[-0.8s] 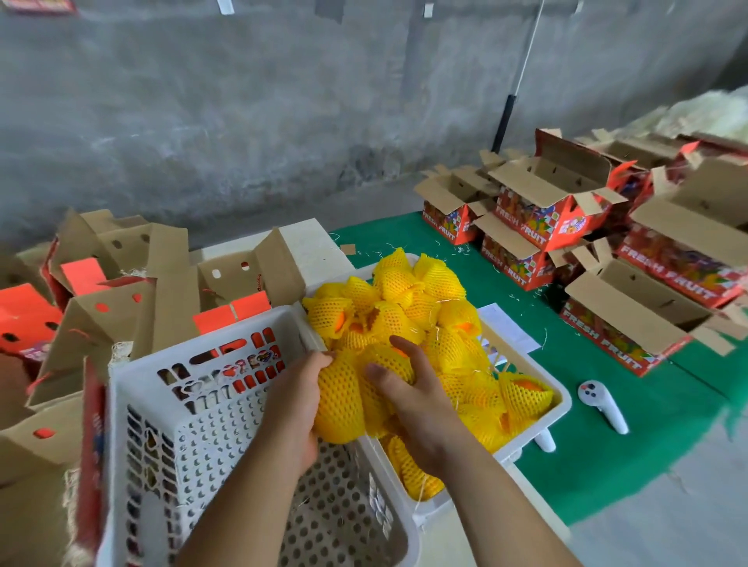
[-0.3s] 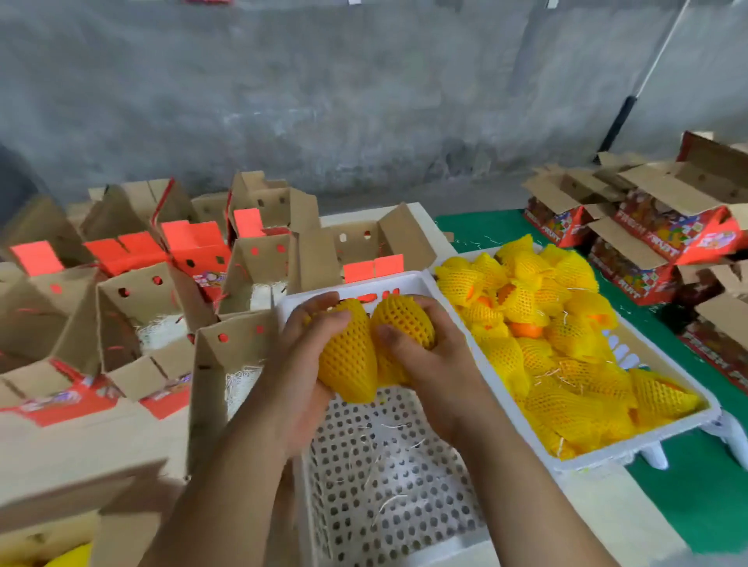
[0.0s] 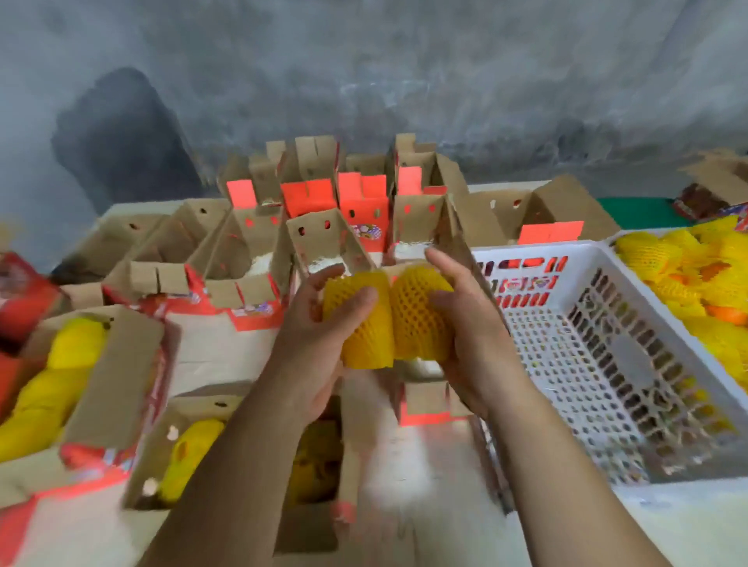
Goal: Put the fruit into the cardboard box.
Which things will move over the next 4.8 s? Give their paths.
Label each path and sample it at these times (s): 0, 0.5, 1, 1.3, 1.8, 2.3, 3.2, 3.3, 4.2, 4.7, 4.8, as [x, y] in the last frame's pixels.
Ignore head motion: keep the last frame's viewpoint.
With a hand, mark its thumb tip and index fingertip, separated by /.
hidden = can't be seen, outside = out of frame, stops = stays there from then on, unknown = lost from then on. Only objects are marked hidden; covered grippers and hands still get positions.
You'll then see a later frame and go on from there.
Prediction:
fruit in yellow foam net: [360, 318] [130, 413] [161, 421] [147, 430] [153, 438] [211, 443] [197, 453] stops
fruit in yellow foam net: [421, 313] [219, 399] [242, 426] [251, 427] [264, 431] [247, 441] [262, 442] stops
left hand: [376, 292]/[350, 270] [177, 400]/[161, 367] [184, 376]/[194, 381] [185, 398]/[202, 379] [199, 427]/[180, 387] [209, 481]/[236, 447] [350, 360]/[359, 352] [414, 352]/[428, 342] outside outside outside
right hand: [429, 299]/[421, 256] [194, 392]/[207, 370] [221, 404]/[229, 404] [244, 413]/[238, 400] [249, 422]/[266, 414] [222, 472]/[247, 421] [341, 377]/[353, 332] [404, 368]/[421, 323] outside outside outside

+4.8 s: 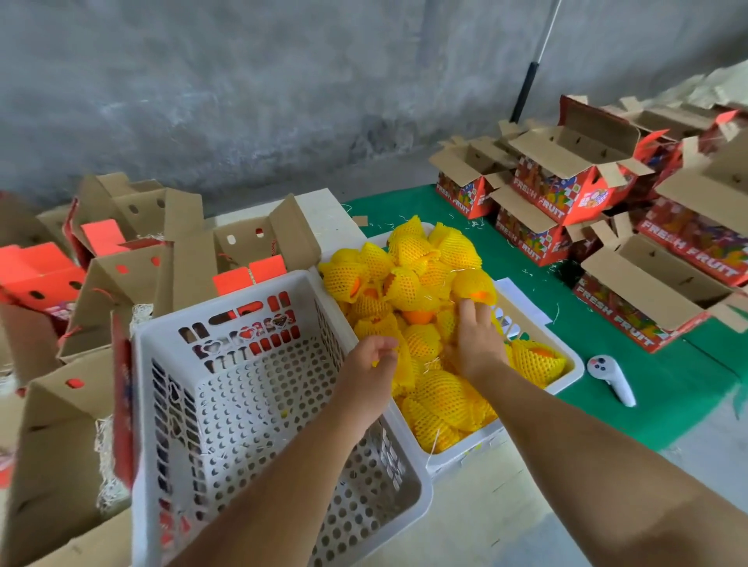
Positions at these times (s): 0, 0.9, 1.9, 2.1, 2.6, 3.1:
fruit in yellow foam net: [449, 323] outside outside outside outside outside
left hand: [392, 348]/[400, 339] outside outside outside outside outside
right hand: [446, 346]/[460, 305] outside outside outside outside outside

